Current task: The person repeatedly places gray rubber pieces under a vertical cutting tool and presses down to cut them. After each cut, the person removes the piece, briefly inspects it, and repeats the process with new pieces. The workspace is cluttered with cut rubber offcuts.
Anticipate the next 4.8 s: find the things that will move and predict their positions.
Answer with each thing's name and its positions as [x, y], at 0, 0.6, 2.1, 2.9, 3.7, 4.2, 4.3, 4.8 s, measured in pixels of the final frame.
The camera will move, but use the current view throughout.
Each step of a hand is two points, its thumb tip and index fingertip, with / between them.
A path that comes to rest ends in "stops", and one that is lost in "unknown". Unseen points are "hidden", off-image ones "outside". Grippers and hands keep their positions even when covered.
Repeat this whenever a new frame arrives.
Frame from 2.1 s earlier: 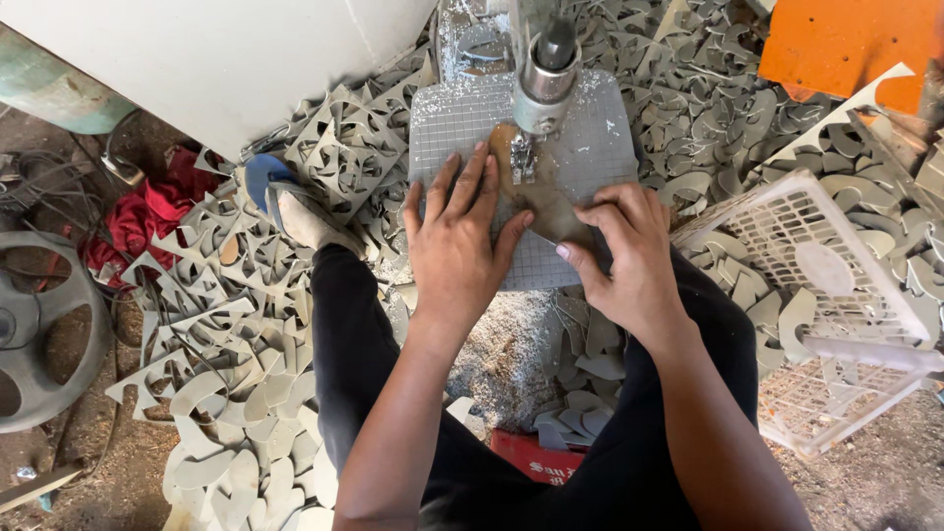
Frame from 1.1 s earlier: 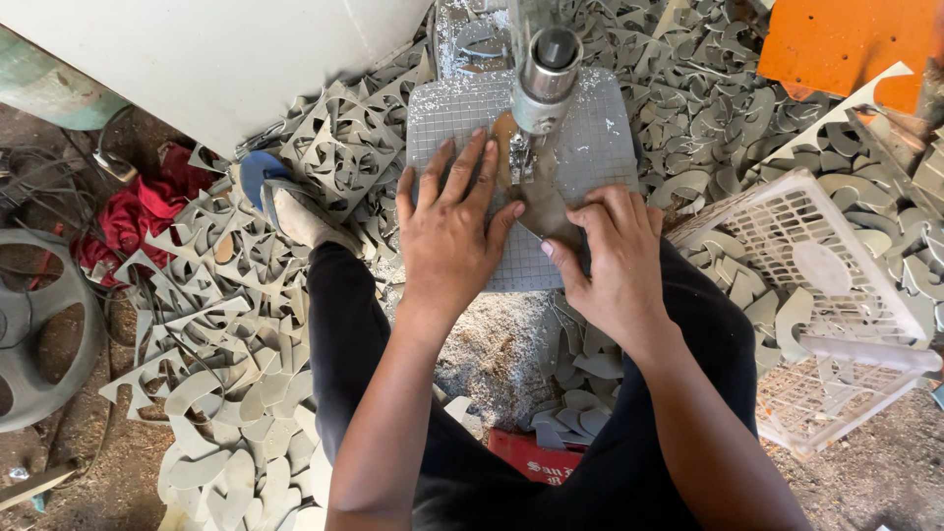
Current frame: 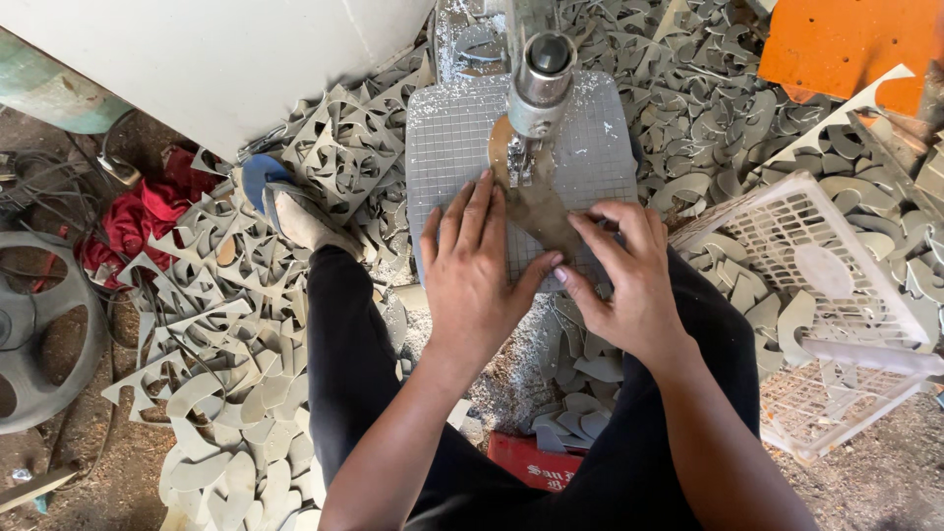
curved gray rubber piece: [540, 211] [538, 211] [573, 252] [594, 273] [599, 271] [596, 275] [596, 269] [599, 266]
left hand: [553, 256]/[492, 188] [466, 191]/[492, 136] [496, 275]/[493, 229] [501, 281]/[507, 265] [511, 283]/[513, 261] [516, 282]/[522, 265] [515, 279]/[521, 262] [522, 280]/[530, 265]
right hand: [564, 272]/[575, 218] [548, 255]/[561, 208] [605, 280]/[599, 232] [656, 266]/[687, 225] [621, 272]/[695, 216] [664, 228]/[678, 242] [651, 233]/[682, 229] [653, 217]/[680, 223]

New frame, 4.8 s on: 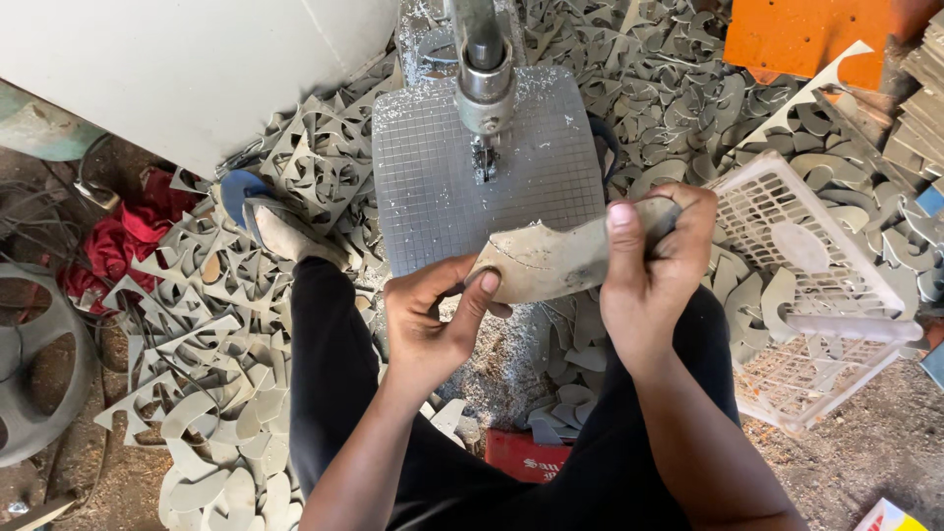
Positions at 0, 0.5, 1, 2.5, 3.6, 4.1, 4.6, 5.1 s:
curved gray rubber piece: [571, 257] [557, 245] [558, 249] [503, 219] [496, 211] [493, 207] stops
left hand: [496, 276]/[503, 261] [486, 263]/[492, 245] [484, 264]/[491, 248] [436, 223]/[428, 201] [474, 245]/[427, 180] [470, 238]/[429, 167] [465, 230]/[430, 161] [463, 224]/[430, 153]
right hand: [620, 205]/[646, 209] [559, 216]/[628, 187] [616, 200]/[628, 217] [535, 236]/[566, 167] [522, 235]/[540, 180] [514, 232]/[542, 188] [510, 229]/[540, 190] [506, 226]/[539, 189]

